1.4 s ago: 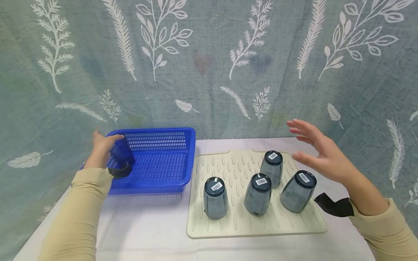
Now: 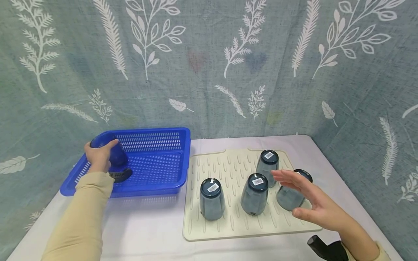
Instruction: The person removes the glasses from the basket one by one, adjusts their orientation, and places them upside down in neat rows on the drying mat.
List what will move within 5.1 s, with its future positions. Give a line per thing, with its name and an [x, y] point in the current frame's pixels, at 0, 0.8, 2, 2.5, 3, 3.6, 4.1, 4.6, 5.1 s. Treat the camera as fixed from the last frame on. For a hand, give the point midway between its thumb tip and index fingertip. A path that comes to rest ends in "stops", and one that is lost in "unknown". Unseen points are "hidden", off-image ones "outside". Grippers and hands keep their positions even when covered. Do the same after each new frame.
translucent blue-gray drinking glass: [112, 152] [125, 119] [202, 125] [212, 131] [212, 131] [213, 131] [219, 120] [219, 140] [225, 159]
left hand: [97, 139] [100, 115] [172, 116] [181, 121] [182, 123] [182, 122] [151, 121] [137, 128] [125, 131]
right hand: [276, 188] [260, 175] [225, 127] [223, 129] [223, 130] [222, 131] [224, 118] [212, 130] [211, 150]

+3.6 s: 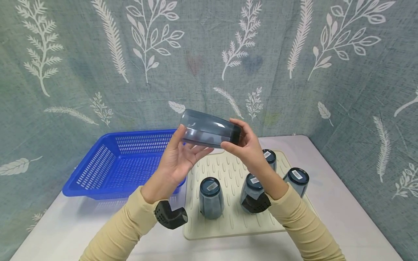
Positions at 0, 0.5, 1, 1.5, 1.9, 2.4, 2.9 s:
translucent blue-gray drinking glass: [210, 130] [216, 120] [217, 140] [223, 158] [222, 164] [224, 167] [224, 167]
left hand: [181, 122] [151, 121] [137, 129] [125, 132] [124, 134] stops
right hand: [220, 130] [221, 117] [210, 130] [210, 150] [208, 153] [208, 158] [210, 160]

